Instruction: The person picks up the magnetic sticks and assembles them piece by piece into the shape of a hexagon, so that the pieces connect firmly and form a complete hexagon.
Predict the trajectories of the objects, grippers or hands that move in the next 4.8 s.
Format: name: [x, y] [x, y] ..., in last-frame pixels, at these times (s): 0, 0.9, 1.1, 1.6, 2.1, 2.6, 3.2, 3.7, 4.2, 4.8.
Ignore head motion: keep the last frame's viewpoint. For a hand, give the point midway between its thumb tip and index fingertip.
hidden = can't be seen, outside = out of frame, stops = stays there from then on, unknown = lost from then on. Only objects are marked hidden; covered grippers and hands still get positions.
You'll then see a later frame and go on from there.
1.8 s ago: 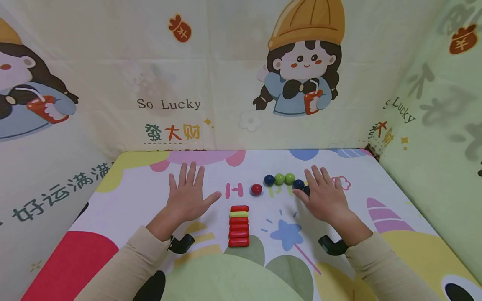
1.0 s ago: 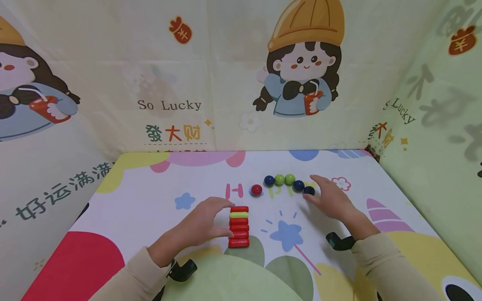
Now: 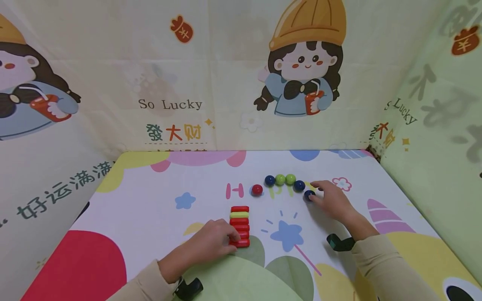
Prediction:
dark blue magnetic ball: [310, 196] [308, 201] [307, 202] [305, 206] [304, 210] [302, 215] [299, 217] [298, 218] [301, 220] [302, 219]
red magnetic stick: [241, 244] [244, 253] [248, 255] [264, 245] [271, 223] [277, 218] [282, 215] [284, 217] stops
left hand: [237, 250] [244, 260] [249, 262] [267, 251] [272, 230] [279, 222] [284, 220] [286, 221] stops
right hand: [312, 192] [309, 201] [308, 203] [305, 207] [306, 212] [302, 217] [299, 220] [297, 222] [299, 223] [294, 223]

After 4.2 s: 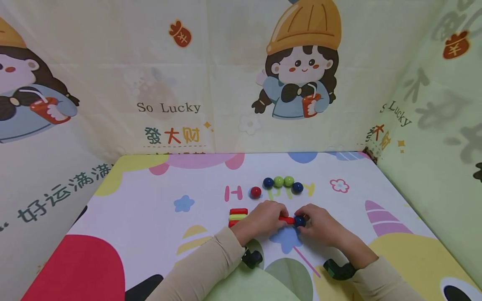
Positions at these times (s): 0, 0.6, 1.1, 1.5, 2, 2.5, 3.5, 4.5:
red magnetic ball: [255, 192] [255, 192] [255, 192] [255, 192] [256, 192] [256, 192] [268, 205] [277, 213]
left hand: [288, 224] [287, 223] [271, 214] [262, 200] [260, 193] [259, 195] [272, 208] [281, 217]

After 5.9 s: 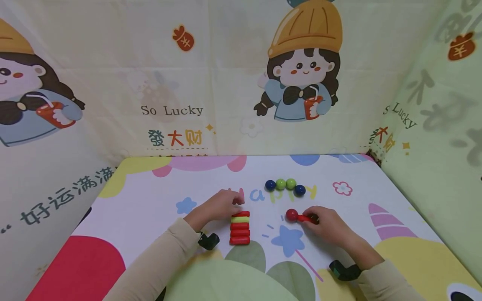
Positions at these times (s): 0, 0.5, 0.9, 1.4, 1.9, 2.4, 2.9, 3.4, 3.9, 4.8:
red magnetic ball: [291, 216] [292, 216] [292, 216] [292, 216] [292, 215] [292, 216] [293, 215] [294, 215] [300, 216] [303, 216]
red magnetic stick: [241, 214] [241, 214] [242, 213] [245, 210] [258, 206] [274, 209] [280, 211] [281, 211] [286, 212] [288, 213]
left hand: [242, 211] [240, 213] [241, 215] [245, 214] [259, 210] [274, 213] [279, 215] [278, 215] [284, 215] [299, 195]

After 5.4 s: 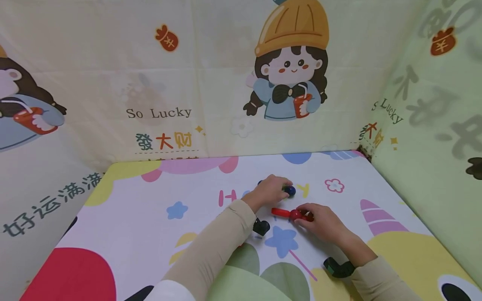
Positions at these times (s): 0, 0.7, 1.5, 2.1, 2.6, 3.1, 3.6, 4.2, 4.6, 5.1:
red magnetic stick: [306, 217] [306, 218] [305, 219] [305, 218] [305, 218] [312, 225] [319, 232] [321, 235] [322, 236] [325, 238]
red magnetic ball: [295, 215] [295, 215] [295, 216] [295, 216] [294, 216] [300, 211] [307, 213] [312, 215] stops
red magnetic stick: [281, 212] [281, 213] [280, 213] [281, 214] [280, 213] [285, 209] [293, 212] [297, 212] stops
dark blue magnetic ball: [290, 191] [277, 197] [264, 203] [262, 207] [265, 208] [271, 207] [279, 207] [283, 207] stops
left hand: [291, 192] [283, 198] [269, 207] [267, 212] [270, 214] [276, 212] [283, 211] [286, 209] [288, 211] [266, 204]
right hand: [297, 219] [297, 220] [297, 221] [296, 220] [296, 220] [301, 215] [307, 216] [305, 219] stops

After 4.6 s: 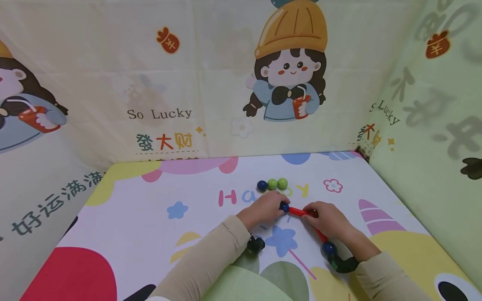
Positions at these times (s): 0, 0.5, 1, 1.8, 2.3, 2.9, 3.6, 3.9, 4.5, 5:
red magnetic stick: [321, 235] [324, 237] [324, 237] [325, 238] [324, 238] [324, 238] [323, 237] [323, 234] [332, 237] [333, 237]
dark blue magnetic ball: [284, 207] [285, 208] [286, 208] [286, 208] [286, 207] [286, 207] [285, 207] [287, 207] [292, 207] [294, 207]
light green magnetic stick: [235, 222] [235, 222] [235, 222] [236, 217] [253, 208] [269, 204] [274, 206] [276, 205] [279, 205] [280, 205]
left hand: [287, 211] [266, 204] [235, 218] [237, 221] [253, 211] [270, 205] [273, 206] [275, 205] [283, 194] [288, 187]

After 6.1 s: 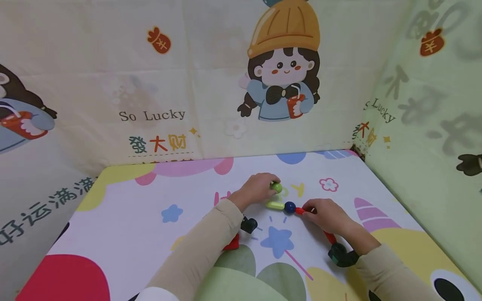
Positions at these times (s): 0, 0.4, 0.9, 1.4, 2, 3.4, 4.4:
dark blue magnetic ball: [335, 253] [335, 253] [334, 253] [334, 254] [334, 253] [335, 254] [301, 262]
red magnetic stick: [330, 237] [330, 237] [330, 238] [330, 238] [330, 237] [328, 238] [310, 248]
red magnetic ball: hidden hidden hidden hidden hidden [320, 221] [317, 235]
red magnetic stick: [300, 212] [301, 211] [301, 212] [301, 212] [301, 212] [305, 214] [304, 221]
light green magnetic ball: [276, 188] [270, 189] [263, 198] [258, 202] [262, 203] [264, 202] [268, 203]
left hand: [278, 189] [273, 192] [266, 201] [262, 204] [265, 207] [266, 205] [271, 207]
right hand: [303, 217] [303, 217] [303, 217] [303, 217] [303, 216] [316, 224] [310, 224]

